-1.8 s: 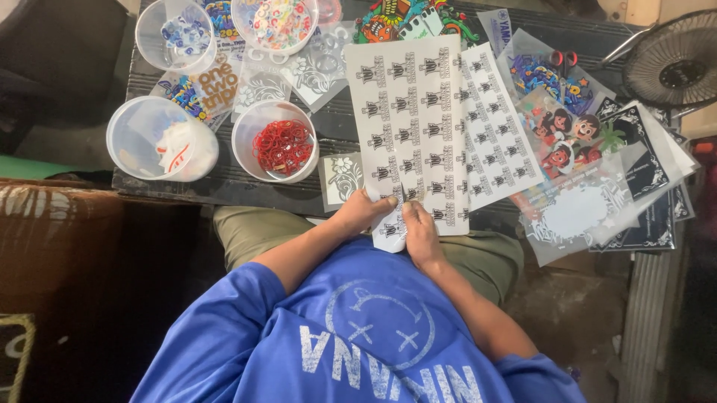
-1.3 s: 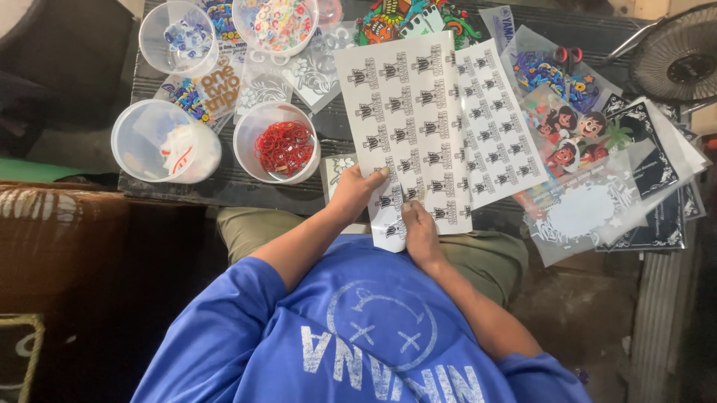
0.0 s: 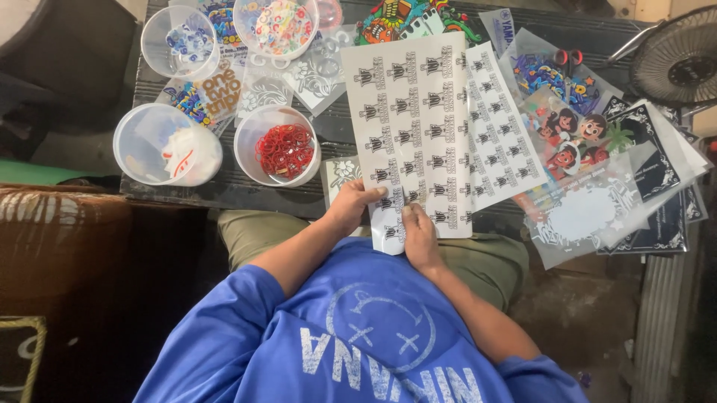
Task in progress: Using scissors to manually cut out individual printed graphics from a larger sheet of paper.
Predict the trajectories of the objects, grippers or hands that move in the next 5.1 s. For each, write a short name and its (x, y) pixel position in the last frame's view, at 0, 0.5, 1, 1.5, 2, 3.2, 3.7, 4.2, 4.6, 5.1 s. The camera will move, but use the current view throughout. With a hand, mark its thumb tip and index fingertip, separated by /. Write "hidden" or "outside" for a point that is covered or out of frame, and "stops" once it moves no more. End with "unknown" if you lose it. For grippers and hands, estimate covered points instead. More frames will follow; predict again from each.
large white sheet printed with rows of black logos: (441, 137) (443, 137) (443, 137) (440, 137) (438, 138) (442, 140) (439, 142) (456, 135) (458, 134) (451, 130)
left hand: (388, 192)/(390, 187) (387, 191)/(390, 186) (389, 189)/(390, 184) (397, 187)/(395, 183) (400, 185)/(395, 184) (397, 193)/(395, 189) (393, 192)/(388, 193) (400, 217)/(398, 206) stops
right hand: (407, 204)/(396, 222) (406, 204)/(396, 222) (408, 205)/(397, 223) (410, 206)/(398, 225) (408, 207)/(396, 225) (411, 206)/(398, 223) (412, 207)/(398, 221) (413, 199)/(397, 211) stops

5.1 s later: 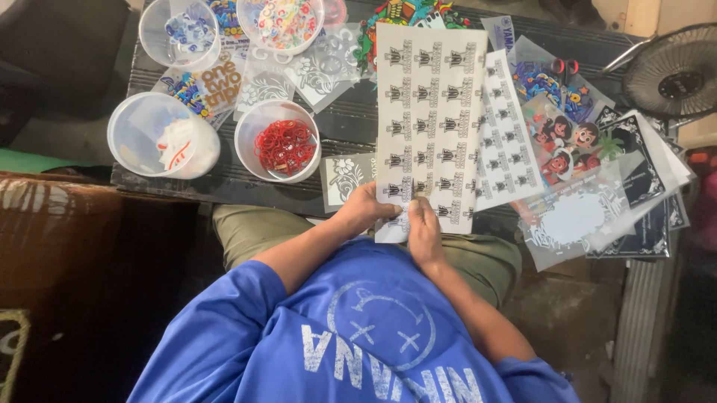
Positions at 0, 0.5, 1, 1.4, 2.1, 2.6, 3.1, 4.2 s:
large white sheet printed with rows of black logos: (453, 132) (459, 131) (462, 131) (446, 135) (438, 135) (440, 139) (444, 139) (440, 146)
small dark-handled scissors: (412, 198) (411, 199) (408, 201) (395, 204) (399, 205) (401, 223) (402, 214) (396, 214)
left hand: (401, 216)/(400, 201) (394, 212)/(397, 199) (385, 218)/(391, 195) (388, 189)/(382, 182) (382, 179)/(382, 176) (380, 176)/(382, 177) (378, 174)/(382, 177) (372, 176)/(375, 181)
right hand: (416, 199)/(400, 208) (402, 201)/(390, 218) (408, 201)/(399, 214) (393, 210)/(387, 209) (405, 209)/(389, 215) (406, 212)/(388, 229) (408, 203)/(390, 222) (402, 203)/(389, 225)

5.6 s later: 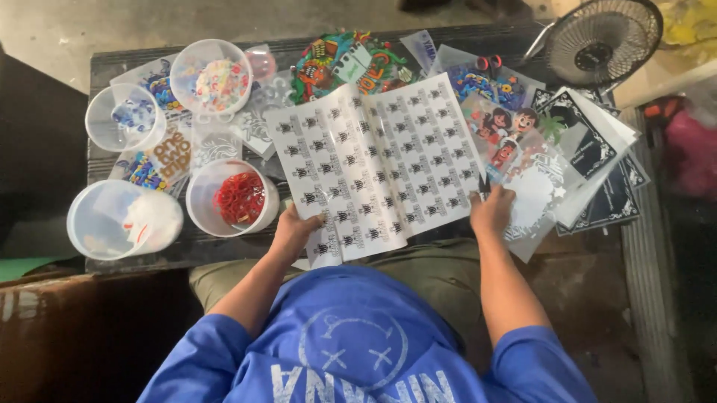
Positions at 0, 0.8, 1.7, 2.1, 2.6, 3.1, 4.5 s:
large white sheet printed with rows of black logos: (378, 168) (389, 164) (417, 138) (428, 140) (396, 156) (399, 161) (404, 163)
small dark-handled scissors: (485, 188) hidden hidden hidden hidden (369, 239) (362, 217)
left hand: (328, 214)/(320, 204) (326, 230)/(325, 229) (291, 221)/(286, 225) (328, 202)/(325, 193) (334, 203)/(327, 197) (341, 210)/(334, 204) (347, 207)/(344, 211)
right hand: (473, 196)/(491, 192) (471, 182)/(474, 169) (492, 175)/(497, 167) (569, 180)/(566, 177) (483, 176)/(476, 171) (367, 230)/(361, 241) (366, 218)/(361, 222)

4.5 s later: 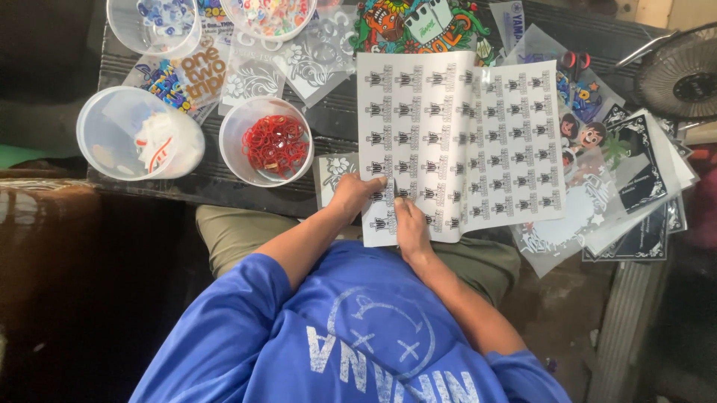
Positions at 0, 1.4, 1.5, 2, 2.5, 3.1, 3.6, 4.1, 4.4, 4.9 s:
left hand: (384, 180)/(376, 182) (383, 186)/(376, 190) stops
right hand: (402, 197)/(392, 199) (403, 199)/(390, 213) (402, 200)/(391, 216) (400, 199)/(389, 214) (400, 202)/(388, 215) (402, 200)/(389, 212) stops

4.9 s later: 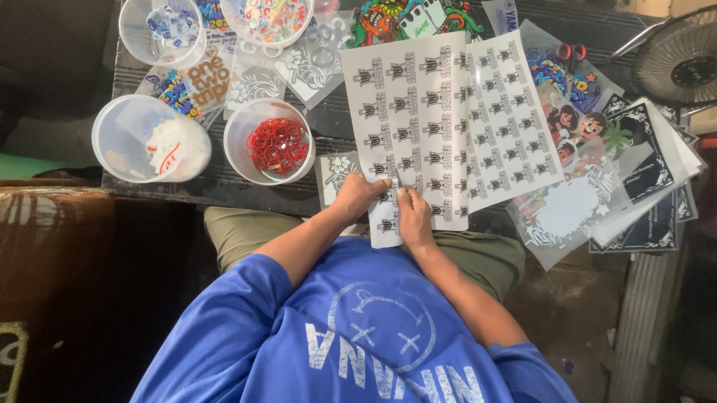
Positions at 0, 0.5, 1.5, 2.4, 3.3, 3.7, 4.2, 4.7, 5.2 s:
left hand: (386, 185)/(379, 192) (386, 186)/(376, 193) (387, 185)/(376, 194) (393, 168)/(385, 165) (387, 171)/(382, 169) (389, 170)/(385, 166) stops

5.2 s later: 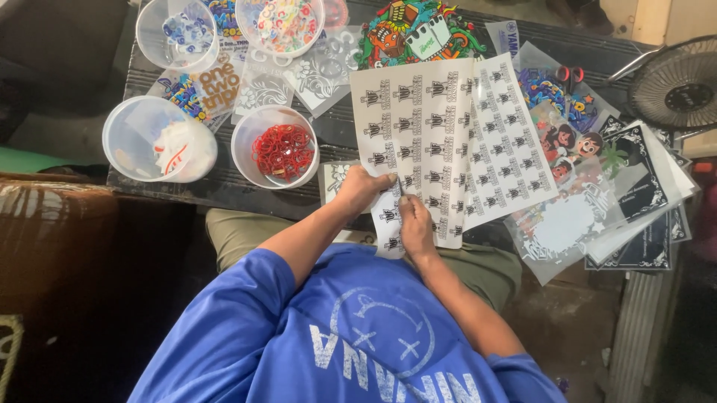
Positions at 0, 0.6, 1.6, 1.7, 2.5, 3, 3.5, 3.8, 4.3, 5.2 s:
left hand: (395, 181)/(391, 177) (393, 180)/(390, 179) (394, 184)/(390, 181) (396, 182)/(391, 180) (398, 182)/(393, 179) (393, 184)/(389, 184) (395, 185)/(390, 183) (394, 186)/(388, 182) (395, 185)/(389, 182) (389, 160)/(385, 165)

